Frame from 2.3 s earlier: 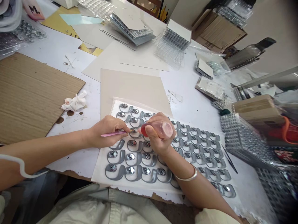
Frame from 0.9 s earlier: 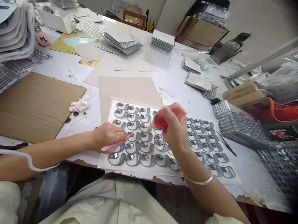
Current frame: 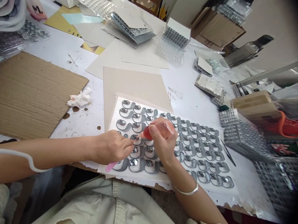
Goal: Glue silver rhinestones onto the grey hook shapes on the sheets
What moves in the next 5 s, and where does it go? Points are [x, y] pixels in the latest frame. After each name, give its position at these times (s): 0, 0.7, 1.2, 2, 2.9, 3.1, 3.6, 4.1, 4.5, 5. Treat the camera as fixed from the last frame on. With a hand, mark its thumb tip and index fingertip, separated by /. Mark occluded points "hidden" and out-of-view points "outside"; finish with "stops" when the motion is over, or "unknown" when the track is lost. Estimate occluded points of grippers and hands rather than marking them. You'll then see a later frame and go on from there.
red glue squeeze bottle: [157, 130] [158, 130] [158, 131] [159, 131] [161, 133] [166, 135] [163, 134] [162, 135] [163, 139] [162, 142]
pink pointed stick tool: [116, 161] [116, 160] [116, 160] [117, 159] [116, 159] [116, 158] [116, 158] [116, 158] [116, 156] [117, 151]
right hand: [151, 125]/[151, 129] [151, 124]/[151, 131] [151, 125]/[152, 132] [151, 126]/[152, 130] [152, 128]/[154, 133] [159, 129]/[159, 135] [156, 128]/[156, 133] [155, 129]/[156, 135] [153, 133]/[156, 138] [151, 136]/[154, 138]

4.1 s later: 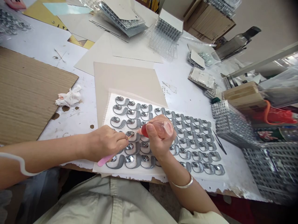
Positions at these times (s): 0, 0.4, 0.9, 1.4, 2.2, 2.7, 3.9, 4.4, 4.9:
red glue squeeze bottle: [156, 129] [156, 134] [155, 137] [155, 137] [154, 138] [155, 138] [161, 138] [215, 132] [188, 153]
pink pointed stick tool: [111, 156] [111, 154] [111, 149] [112, 140] [112, 135] [111, 135] [111, 135] [104, 141] [115, 184]
left hand: [119, 144]/[124, 144] [119, 143]/[125, 143] [121, 141]/[125, 142] [123, 139]/[127, 140] [122, 137]/[126, 137] [123, 136]/[125, 137] [123, 137]/[126, 138] [124, 138]/[129, 134] [121, 167]/[131, 166]
right hand: [148, 124]/[149, 130] [146, 128]/[150, 133] [144, 131]/[148, 133] [144, 132]/[148, 135] [145, 133]/[146, 134] [146, 134]/[147, 133] [154, 132]/[155, 131] [230, 123]/[209, 128] [179, 147]/[171, 150]

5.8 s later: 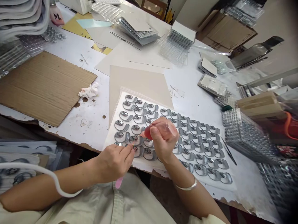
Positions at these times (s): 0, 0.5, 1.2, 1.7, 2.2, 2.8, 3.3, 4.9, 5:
red glue squeeze bottle: [159, 130] [155, 131] [153, 131] [153, 131] [153, 130] [155, 131] [160, 134] [158, 139] [157, 139]
right hand: [151, 127]/[152, 130] [147, 128]/[149, 129] [145, 128]/[147, 129] [146, 128]/[148, 130] [147, 127]/[148, 131] [147, 128]/[148, 134] [151, 129]/[152, 135] [147, 135]/[151, 136] [146, 135]/[151, 136]

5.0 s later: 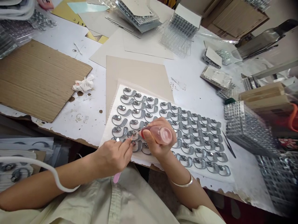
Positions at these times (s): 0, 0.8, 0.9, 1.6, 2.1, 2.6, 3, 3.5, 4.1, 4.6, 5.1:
red glue squeeze bottle: [156, 134] [157, 133] [157, 133] [156, 132] [203, 128] [169, 145] [160, 143] [151, 140] [151, 140] [152, 141] [153, 142]
pink pointed stick tool: [121, 167] [115, 153] [115, 152] [114, 148] [114, 160] [119, 178] [118, 181] [122, 184] stops
right hand: [144, 130]/[149, 130] [147, 129]/[150, 134] [147, 129]/[150, 135] [147, 129]/[149, 135] [207, 121]/[193, 122] [162, 141]/[157, 143] [156, 140]/[152, 141] [143, 137]/[143, 145] [143, 136]/[144, 143] [144, 136]/[145, 144] [145, 136]/[145, 144]

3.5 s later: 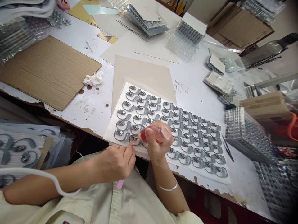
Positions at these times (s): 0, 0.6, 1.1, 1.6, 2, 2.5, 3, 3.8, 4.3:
red glue squeeze bottle: [155, 132] [155, 132] [155, 133] [156, 133] [159, 134] [158, 134] [160, 137] [162, 142] [162, 142]
pink pointed stick tool: [124, 170] [124, 171] [124, 170] [124, 169] [125, 169] [124, 169] [124, 169] [123, 168] [120, 163]
right hand: [147, 129]/[146, 136] [147, 128]/[147, 134] [148, 128]/[148, 135] [149, 128]/[149, 135] [153, 128]/[151, 136] [151, 128]/[149, 136] [152, 131]/[153, 137] [153, 136]/[154, 138] [153, 136]/[153, 140]

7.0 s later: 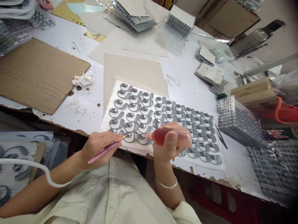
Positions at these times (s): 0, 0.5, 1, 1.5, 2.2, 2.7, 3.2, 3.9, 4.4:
red glue squeeze bottle: [170, 136] [176, 138] [166, 133] [165, 132] [167, 133] [166, 133] [168, 133] [170, 141] [171, 142]
right hand: [169, 131]/[164, 132] [172, 134]/[169, 132] [159, 128]/[158, 135] [158, 127]/[159, 133] [162, 127]/[160, 133] [159, 127]/[159, 132] [161, 128]/[161, 133] [161, 134]/[164, 138] [162, 136]/[164, 139]

